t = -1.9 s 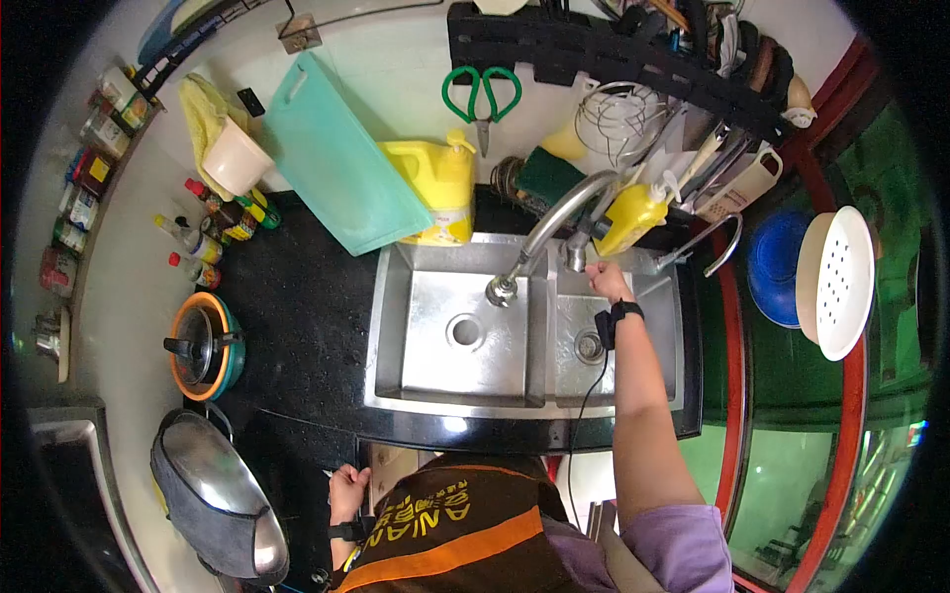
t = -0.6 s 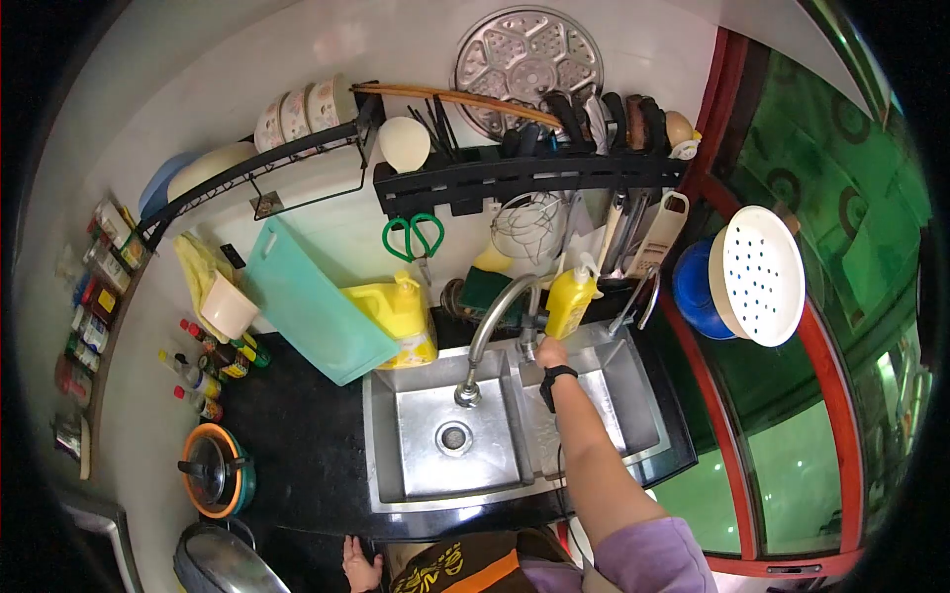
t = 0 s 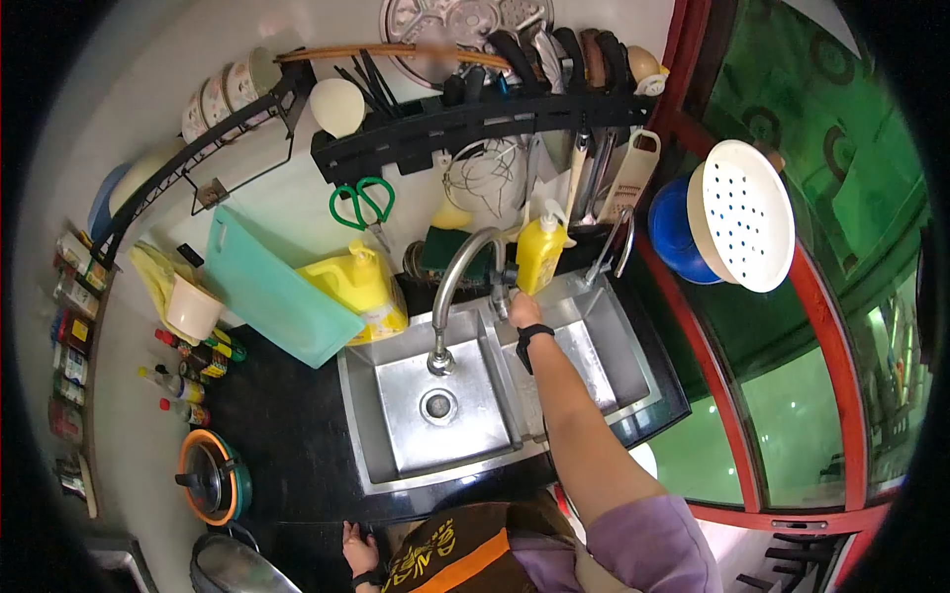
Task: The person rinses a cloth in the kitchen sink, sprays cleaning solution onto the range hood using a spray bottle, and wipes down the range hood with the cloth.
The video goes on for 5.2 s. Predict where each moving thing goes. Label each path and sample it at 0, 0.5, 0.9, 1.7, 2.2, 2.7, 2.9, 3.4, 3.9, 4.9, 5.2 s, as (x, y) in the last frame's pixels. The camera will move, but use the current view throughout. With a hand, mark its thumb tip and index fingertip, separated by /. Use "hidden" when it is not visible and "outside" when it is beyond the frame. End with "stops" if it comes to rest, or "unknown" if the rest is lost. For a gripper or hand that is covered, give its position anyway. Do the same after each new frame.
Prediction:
round metal sink stopper: (414, 261) (414, 261) (414, 261) (414, 261) (410, 255) (471, 403) (459, 403) (435, 404) (436, 405) (455, 441) (455, 441)
right hand: (513, 301)/(515, 297) (508, 303)/(516, 299) (508, 304)/(515, 301) (417, 283)/(414, 267) (406, 259)/(414, 253) (459, 393)/(468, 387) (434, 414)/(438, 415) (427, 408)/(434, 397) (428, 410)/(428, 396) (447, 413)/(447, 410) (444, 420)/(447, 415)

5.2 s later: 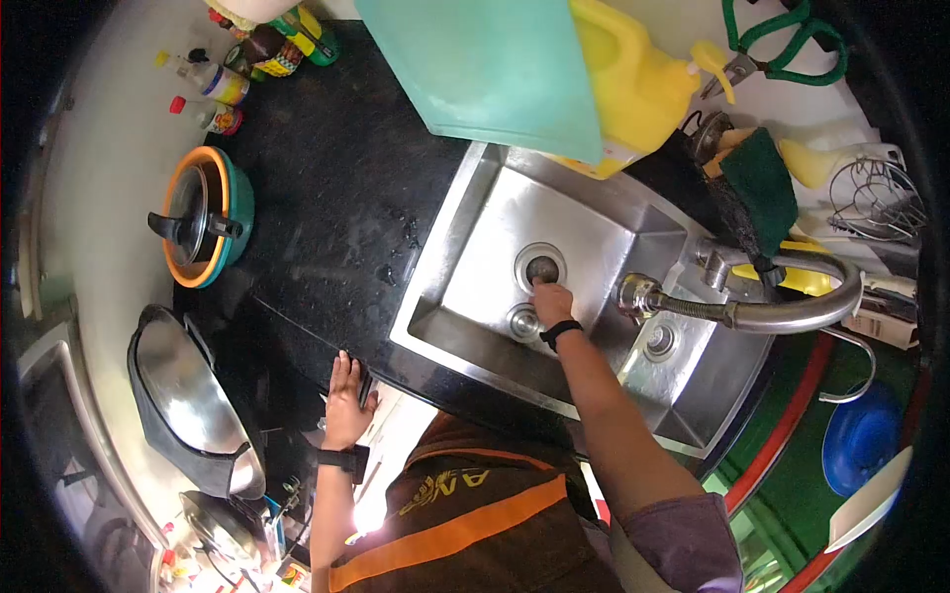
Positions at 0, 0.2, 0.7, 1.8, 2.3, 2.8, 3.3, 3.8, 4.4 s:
round metal sink stopper: (524, 322) (524, 322) (524, 322) (524, 322) (524, 322) (524, 322) (534, 278) (535, 263) (537, 274)
mesh sink strainer: (542, 271) (542, 271) (578, 260) (571, 313) (659, 247) (688, 193) stops
right hand: (533, 289)/(539, 284) (533, 288)/(538, 287) (577, 274)/(584, 267) (589, 314)/(586, 309) (666, 276)/(670, 263) (573, 279)/(578, 270) (539, 276)/(544, 266) (535, 253)/(546, 247) (736, 286)/(731, 282)

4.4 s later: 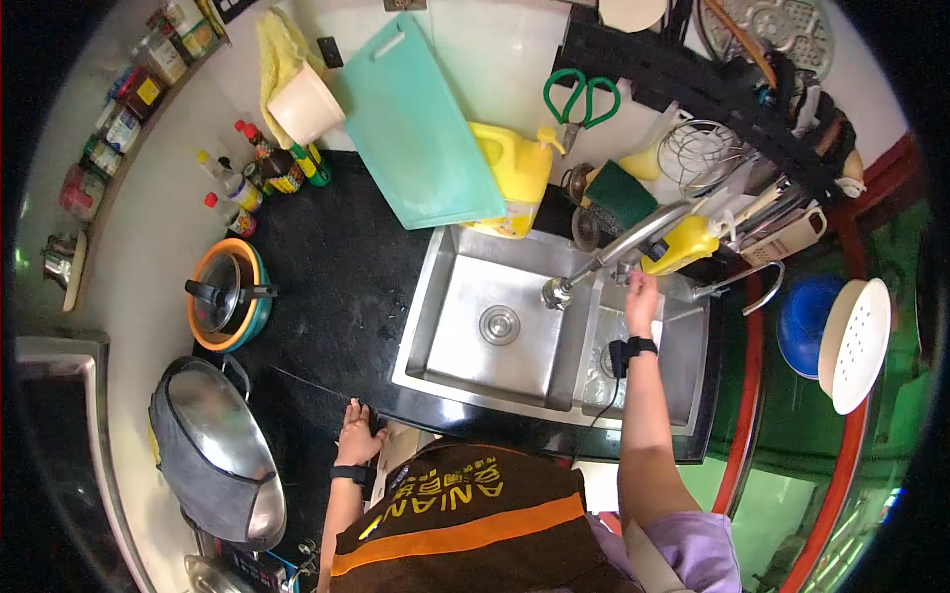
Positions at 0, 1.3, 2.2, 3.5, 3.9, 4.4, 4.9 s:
chrome faucet handle: (628, 276) (626, 278) (614, 293) stops
left hand: (382, 430)/(363, 404) (381, 432)/(363, 405) (427, 439)/(429, 411) (434, 410)/(427, 398) (435, 402)/(424, 391) (437, 392)/(424, 387) (436, 399)/(429, 384)
right hand: (635, 271)/(633, 272) (633, 279)/(634, 279) (439, 355)/(443, 351) (401, 389)/(407, 387) (417, 356)/(418, 353) (427, 351)/(428, 343) (433, 359)/(434, 347)

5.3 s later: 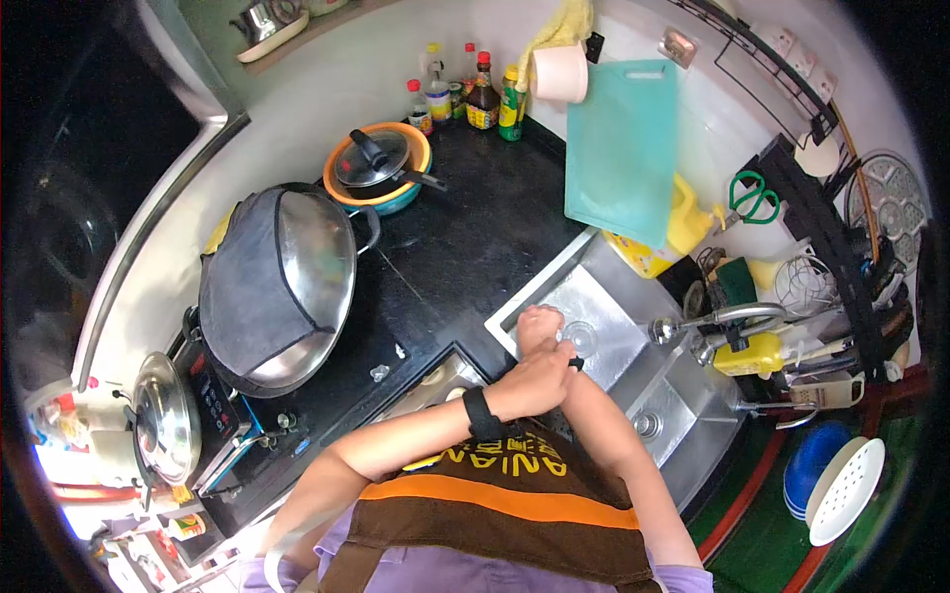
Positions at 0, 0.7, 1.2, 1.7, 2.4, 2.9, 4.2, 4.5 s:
left hand: (571, 363)/(566, 353) (591, 368)/(594, 359) (559, 332)/(558, 324) (555, 388)/(553, 385) (575, 384)/(567, 382) (556, 388)/(546, 377) (549, 355)/(562, 354) (555, 395)/(568, 394)
right hand: (530, 327)/(535, 315) (486, 361)/(490, 354) (505, 359)/(509, 350) (508, 365)/(513, 357) (514, 368)/(520, 361) (517, 371)/(524, 365) (514, 354)/(522, 351) (485, 401)/(490, 399)

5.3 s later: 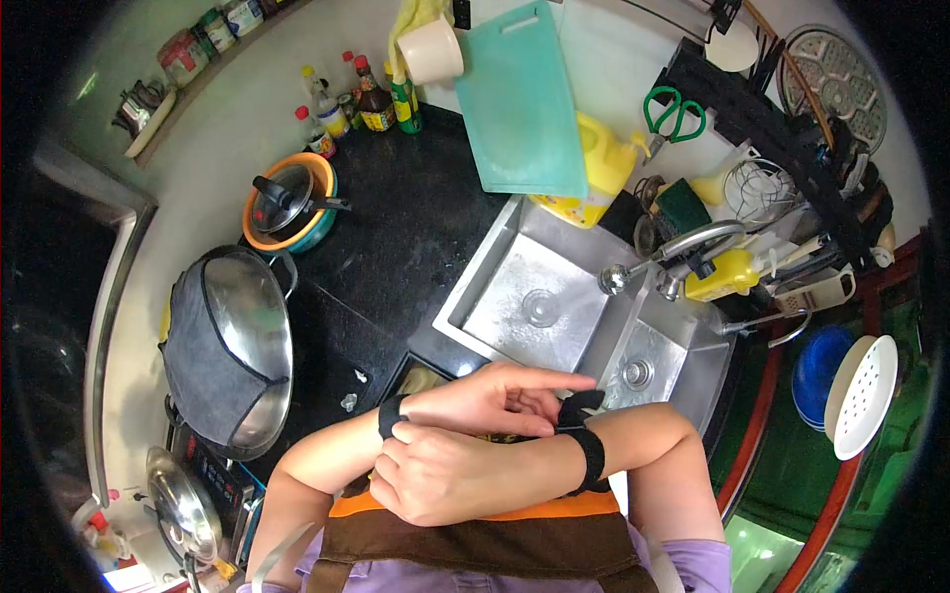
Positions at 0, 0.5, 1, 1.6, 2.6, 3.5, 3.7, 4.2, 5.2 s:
left hand: (550, 433)/(590, 380) (564, 406)/(572, 395) (564, 415)/(580, 407) (553, 345)/(528, 334) (505, 429)/(495, 433) (508, 390)/(516, 316) (502, 392)/(532, 361) (505, 415)/(509, 423) (511, 479)/(542, 459)
right hand: (404, 495)/(403, 476) (401, 505)/(402, 487) (390, 499)/(393, 482) (401, 495)/(402, 477) (458, 328)/(466, 299) (430, 391)/(432, 378) (443, 456)/(451, 448) (422, 564)/(389, 553) (457, 527)/(441, 513)

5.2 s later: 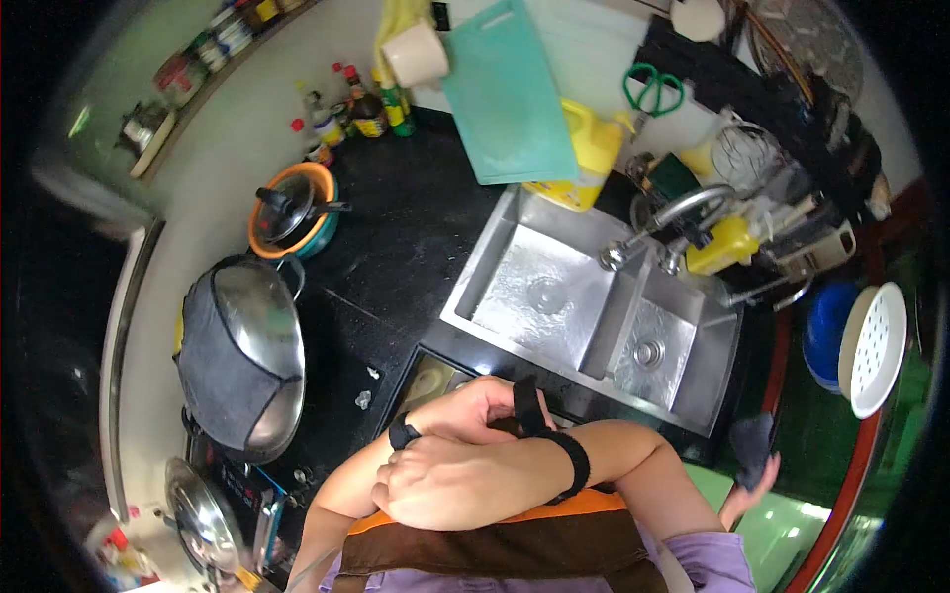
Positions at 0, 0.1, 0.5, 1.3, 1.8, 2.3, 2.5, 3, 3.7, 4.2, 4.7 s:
left hand: (520, 447)/(550, 424) (527, 442)/(554, 426) (539, 436)/(562, 427) (523, 420)/(550, 404) (514, 400)/(537, 386) (466, 363)/(456, 368) (424, 372)/(425, 373) (358, 366)/(365, 391) (373, 389)/(358, 386) (404, 414)/(401, 391) (236, 359)/(240, 323)
right hand: (470, 502)/(452, 489) (682, 449)/(697, 425) (686, 447)/(714, 423) (403, 445)/(417, 451) (402, 458)/(384, 446) (342, 489)/(326, 492) (351, 485)/(339, 487) (346, 514)/(349, 516) (349, 424)/(355, 429) (358, 439)/(363, 443) (342, 401)/(349, 408)

